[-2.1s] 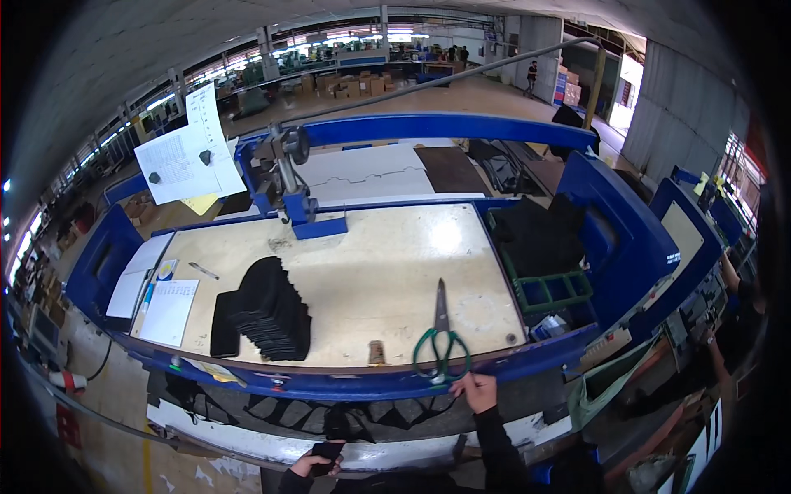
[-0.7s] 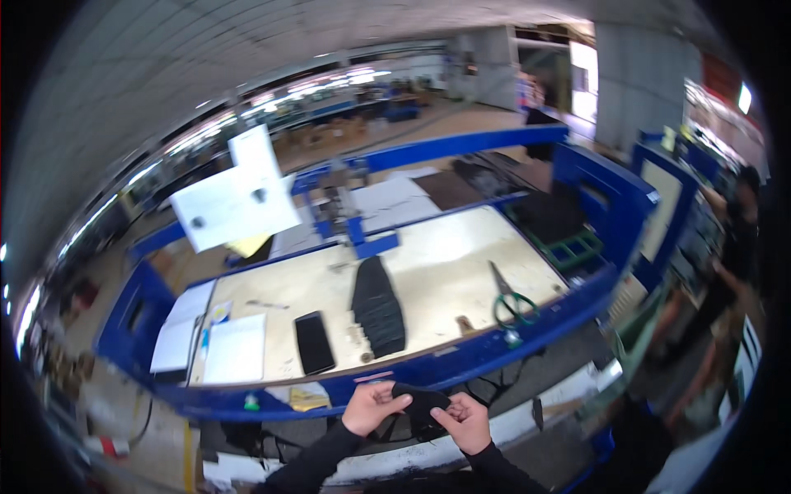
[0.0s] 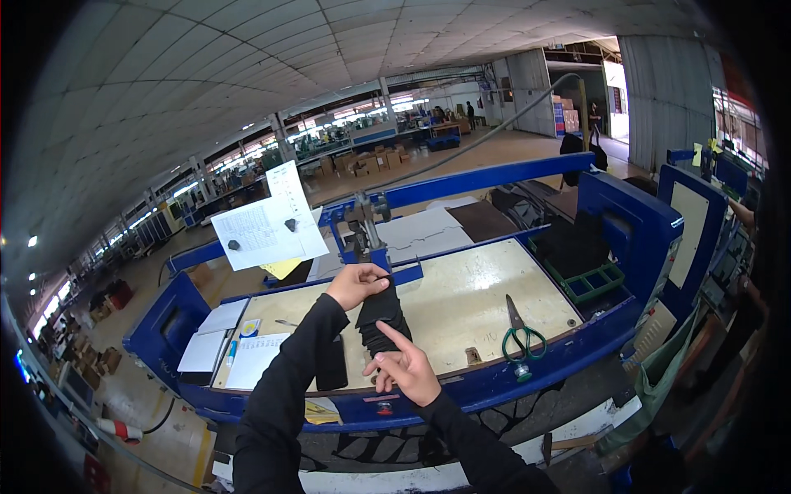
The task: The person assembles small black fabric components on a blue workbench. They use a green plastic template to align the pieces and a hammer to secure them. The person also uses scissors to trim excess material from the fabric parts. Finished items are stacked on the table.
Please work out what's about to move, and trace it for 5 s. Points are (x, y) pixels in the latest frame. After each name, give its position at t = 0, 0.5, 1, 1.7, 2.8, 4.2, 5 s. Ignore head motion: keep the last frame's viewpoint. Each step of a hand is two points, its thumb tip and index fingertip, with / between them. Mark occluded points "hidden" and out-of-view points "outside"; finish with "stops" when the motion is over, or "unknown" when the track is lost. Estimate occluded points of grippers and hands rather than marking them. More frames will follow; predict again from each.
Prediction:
left hand: (387, 284)/(388, 280) (401, 302)/(385, 261) (405, 297)/(379, 260) (158, 377)/(154, 380) (283, 493)/(282, 492) (307, 482)/(309, 487) (154, 379)/(161, 384)
right hand: (379, 357)/(379, 325) (412, 349)/(409, 342) (433, 356)/(435, 361) (447, 358)/(443, 364) (260, 421)/(247, 395) (270, 409)/(267, 395) (261, 417)/(255, 394)

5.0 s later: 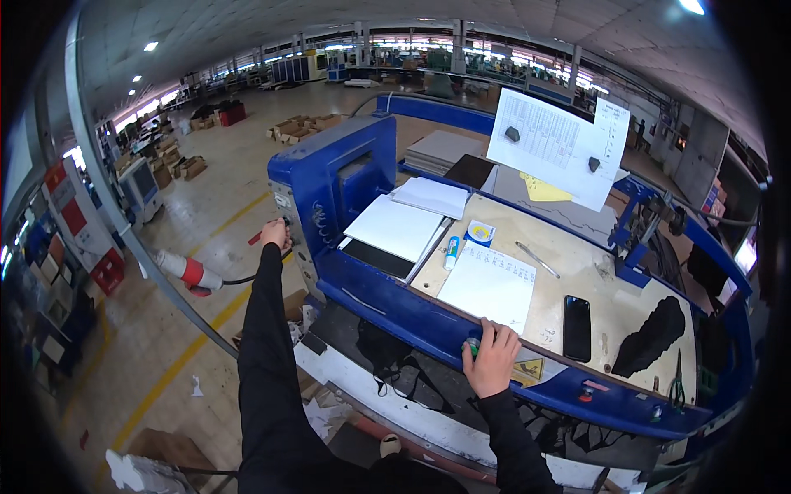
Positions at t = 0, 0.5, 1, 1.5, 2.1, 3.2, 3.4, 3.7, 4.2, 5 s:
small green cutting template: hidden hidden hidden hidden hidden (628, 467) (623, 464) (614, 481) (621, 487) (621, 487)
black fabric scrap lattice: (536, 425) (536, 425) (536, 425) (536, 425) (536, 425) (536, 425) (536, 425) (536, 425) (536, 425) (531, 464)
gray sliding cutting board with white edge: (439, 401) (439, 401) (439, 401) (507, 438) (530, 456) (572, 460) stops
left hand: (281, 217)/(287, 227) (261, 221)/(269, 206) (448, 438)/(452, 428) (545, 480)/(542, 477) (535, 490)/outside (590, 451)/(590, 439) (579, 450)/(584, 435) (584, 442)/(583, 437) (590, 468)/(591, 462) (585, 460)/(576, 460)
right hand: (470, 346)/(487, 321) (468, 339)/(481, 320) (485, 420)/(490, 412) (540, 488)/(547, 483) outside (618, 470)/(613, 474) (611, 467)/(608, 472) (605, 484)/(597, 490) (609, 467)/(621, 449) (599, 447)/(601, 446)

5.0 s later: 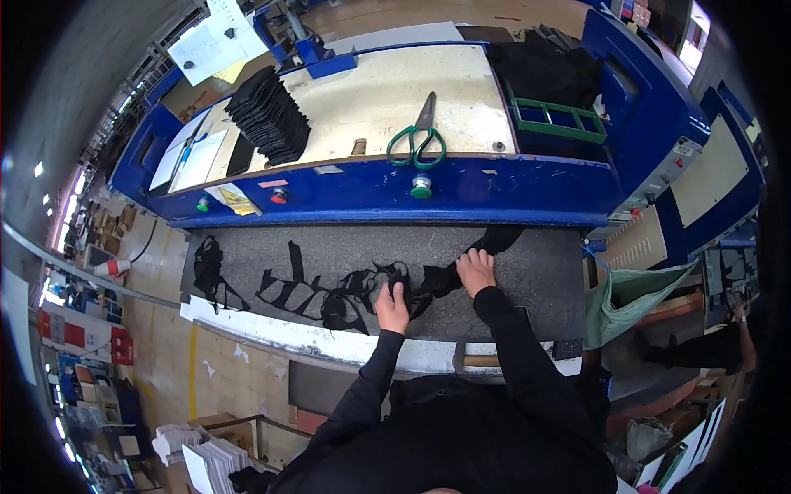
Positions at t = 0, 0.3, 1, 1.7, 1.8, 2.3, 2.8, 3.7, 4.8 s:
green-handled scissors: (420, 136) (420, 136) (414, 127) (535, 358) (523, 363) (495, 364) (494, 352) (494, 355) (460, 152)
small black fabric piece: hidden hidden (447, 303) (466, 306) (460, 313) (447, 311) (458, 314) (460, 318) (430, 314)
left hand: (398, 282)/(397, 285) (415, 305)/(407, 303) (455, 307)/(451, 298) (476, 315)/(477, 311) (472, 321)/(473, 314) (458, 324)/(456, 316) (473, 326)/(468, 313) (475, 333)/(472, 320) (431, 332)/(435, 310)
right hand: (458, 263)/(463, 260) (458, 262)/(463, 260) (410, 134)/(425, 108) (518, 378)/(520, 349) (514, 377)/(510, 362) (501, 363)/(479, 379) (489, 356)/(479, 352) (491, 364)/(483, 364) (461, 170)/(467, 161)

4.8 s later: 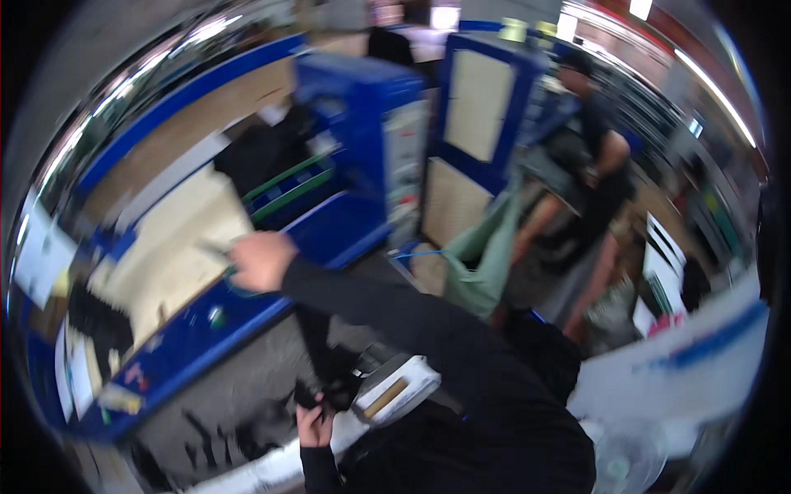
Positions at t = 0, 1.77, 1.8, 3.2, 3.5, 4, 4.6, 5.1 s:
green-handled scissors: (232, 263) (234, 240) stops
small green cutting template: (373, 357) (411, 339) (418, 337) hidden (421, 337) stops
long black fabric strip: (316, 340) (324, 328) (321, 334) (297, 338) (303, 335) (329, 332) (341, 330) (338, 327)
black fabric scrap lattice: (253, 435) (253, 435) (253, 435) (238, 432) (243, 434) (236, 433) (245, 428) (245, 428)
left hand: (319, 409)/(309, 391) (306, 382)/(302, 384) (285, 385)/(281, 389) (247, 385)/(246, 389) (238, 374)/(237, 380) (240, 360)/(222, 357) (278, 355)/(267, 345) (270, 354)/(259, 341)
right hand: (243, 277)/(247, 265) (427, 338)/(427, 332) (436, 335)/(435, 329) (337, 255)/(340, 243) (370, 274)/(371, 261) (406, 279)/(412, 280) (427, 283)/(434, 287) (425, 302)/(431, 301)

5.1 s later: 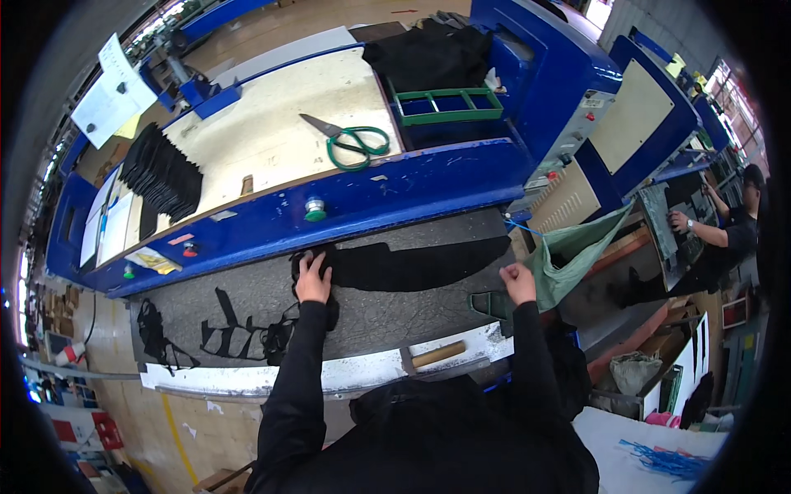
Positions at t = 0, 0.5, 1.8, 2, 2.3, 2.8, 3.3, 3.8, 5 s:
small green cutting template: (489, 304) (487, 284) (481, 251) (485, 254) (485, 254) (484, 252) (484, 252) (485, 251) hidden
long black fabric strip: (414, 266) (416, 264) (427, 250) stops
small black fabric piece: hidden hidden hidden hidden hidden hidden hidden (392, 308) (346, 337)
gray sliding cutting board with white edge: (336, 311) (336, 311) (336, 311) (336, 311) (336, 311) (336, 311) (336, 311) (336, 311) (338, 290)
left hand: (329, 270)/(322, 253) (419, 293)/(411, 276) (466, 258)/(464, 244) (468, 258)/(467, 245) (467, 257)/(466, 245) (469, 256)/(468, 243) (468, 257)/(466, 243) (398, 306)/(399, 298) (351, 338)/(346, 332)
right hand: (501, 271)/(507, 272) (504, 282)/(505, 272) (502, 250)/(502, 240) (502, 254)/(501, 242) (503, 256)/(504, 247) (502, 254)/(503, 246) (501, 254)/(501, 246) (499, 286)/(500, 280) (414, 309)/(417, 309)

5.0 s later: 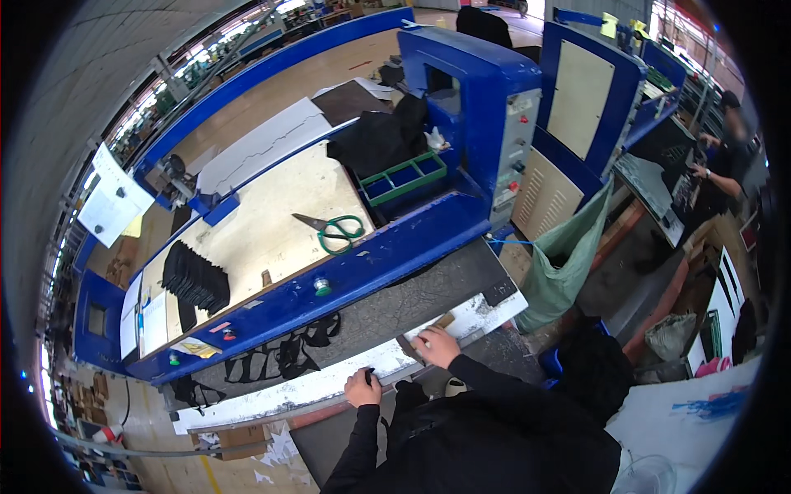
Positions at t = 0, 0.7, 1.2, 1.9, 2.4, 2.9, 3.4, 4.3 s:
small green cutting template: hidden hidden (471, 274) (514, 304) (496, 323) (496, 322) (494, 324) (489, 328)
long black fabric strip: (403, 290) (403, 290) (403, 290) (413, 304) (422, 309) (456, 310) (402, 318) (402, 318)
small black fabric piece: (368, 375) (369, 383) (401, 371) (435, 316) (486, 277) (476, 271) (455, 299) (403, 340)
small black fabric piece: hidden hidden hidden hidden hidden hidden (471, 302) (429, 340)
gray sliding cutting board with white edge: (356, 340) (359, 343) (369, 362) stops
left hand: (373, 376)/(367, 372) (373, 383)/(368, 379) (401, 368)/(402, 364) (443, 313)/(437, 308) (482, 283)/(479, 273) (478, 276)/(473, 266) (468, 304)/(465, 294) (382, 333)/(407, 322)
right hand: (415, 339)/(419, 339) (436, 357)/(441, 357) (463, 293)/(475, 279) (489, 314)/(506, 302) (475, 324)/(488, 315) (477, 326)/(485, 311) (466, 300)/(472, 306) (437, 329)/(430, 325)

